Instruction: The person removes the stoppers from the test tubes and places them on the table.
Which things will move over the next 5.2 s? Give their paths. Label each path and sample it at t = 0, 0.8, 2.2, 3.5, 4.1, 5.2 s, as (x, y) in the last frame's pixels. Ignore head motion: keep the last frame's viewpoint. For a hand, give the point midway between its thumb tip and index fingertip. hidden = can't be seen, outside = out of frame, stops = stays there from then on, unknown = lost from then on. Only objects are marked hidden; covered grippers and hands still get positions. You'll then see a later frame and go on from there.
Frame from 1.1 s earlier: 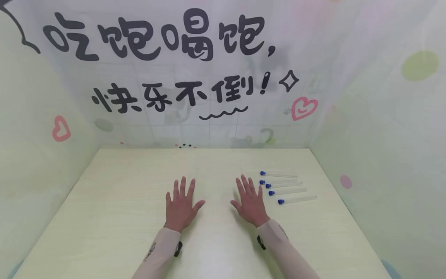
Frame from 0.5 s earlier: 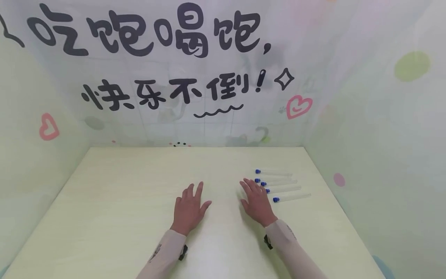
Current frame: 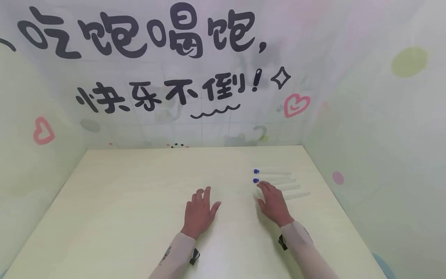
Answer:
clear test tube: (297, 196) (297, 196) (287, 193) (274, 194) (261, 191) (253, 190)
blue stopper: (275, 200) (275, 200) (274, 201) (258, 201) (246, 197) (232, 193)
left hand: (208, 195) (227, 195) (240, 202) (244, 200) (243, 197) (228, 192)
right hand: (252, 192) (276, 191) (287, 197) (274, 202) (262, 199) (252, 192)

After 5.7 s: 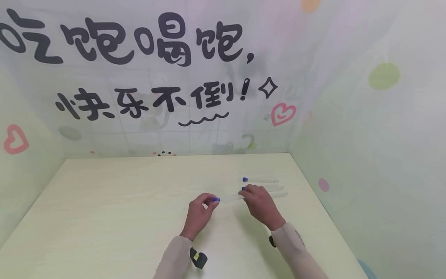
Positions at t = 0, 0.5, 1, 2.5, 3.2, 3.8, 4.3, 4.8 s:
clear test tube: (234, 198) (227, 191) (224, 188) (229, 188) (229, 190) (245, 191) (255, 196) (262, 200)
blue stopper: (216, 200) (209, 194) (207, 190) (209, 188) (207, 189) (183, 192) (168, 198) (160, 203)
left hand: (212, 200) (205, 194) (201, 190) (205, 187) (202, 189) (177, 192) (163, 198) (155, 203)
right hand: (236, 196) (231, 188) (229, 184) (231, 187) (236, 188) (248, 191) (256, 197) (261, 200)

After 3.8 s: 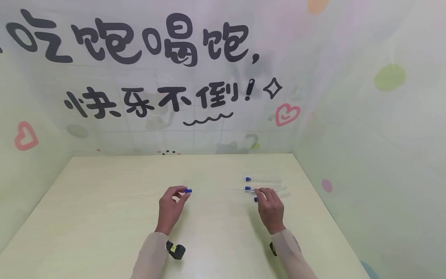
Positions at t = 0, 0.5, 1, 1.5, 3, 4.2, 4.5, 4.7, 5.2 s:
clear test tube: (249, 191) (258, 196) (263, 201) (264, 205) (269, 218) (275, 213) stops
blue stopper: (187, 191) (174, 196) (165, 201) (163, 206) (163, 216) stops
left hand: (182, 190) (168, 196) (160, 201) (158, 207) (156, 217) (180, 191) (196, 190) (205, 190) (223, 193)
right hand: (252, 191) (260, 196) (265, 200) (266, 205) (269, 214) (273, 191) stops

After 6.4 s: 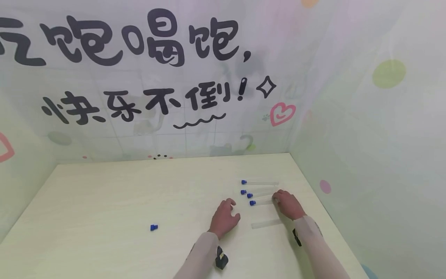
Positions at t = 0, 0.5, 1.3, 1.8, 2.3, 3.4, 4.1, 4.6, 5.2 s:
clear test tube: (269, 201) (267, 200) (250, 187) (232, 188) (218, 188) (220, 190) (220, 191) (217, 194) (216, 197)
blue stopper: (252, 203) (249, 200) (231, 189) (213, 191) (199, 190) (200, 191) (200, 192) (198, 193) (198, 199)
left hand: (231, 210) (230, 204) (206, 196) (201, 191) (193, 189) (194, 188) (193, 189) (192, 191) (191, 197)
right hand: (270, 201) (267, 200) (255, 185) (238, 185) (226, 185) (226, 187) (226, 188) (224, 190) (223, 192)

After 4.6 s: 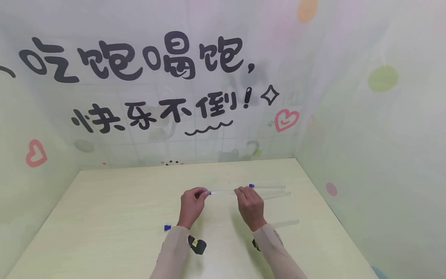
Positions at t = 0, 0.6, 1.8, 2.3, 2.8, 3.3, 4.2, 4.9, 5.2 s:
clear test tube: (226, 192) (226, 196) (225, 196) (224, 196) (223, 194) (223, 192) (253, 196) (266, 207) (271, 210)
blue stopper: (208, 193) (208, 198) (206, 197) (204, 196) (201, 194) (197, 193) (172, 196) (165, 205) (164, 208)
left hand: (202, 191) (202, 197) (201, 196) (199, 195) (196, 193) (192, 193) (167, 197) (160, 205) (159, 208)
right hand: (232, 190) (231, 192) (228, 194) (226, 196) (226, 193) (227, 190) (253, 197) (270, 208) (273, 211)

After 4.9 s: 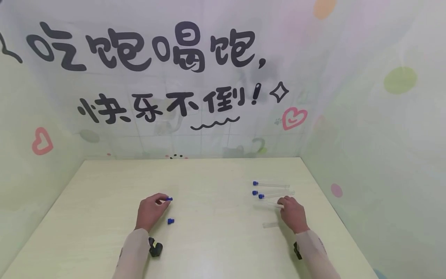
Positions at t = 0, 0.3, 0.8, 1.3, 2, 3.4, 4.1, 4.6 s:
blue stopper: (169, 199) (169, 202) (168, 206) stops
left hand: (164, 199) (163, 202) (162, 207) (162, 208) (161, 204) (203, 189) (221, 191) (220, 193)
right hand: (274, 207) (277, 210) (279, 211) (280, 209) (279, 209) (276, 194) stops

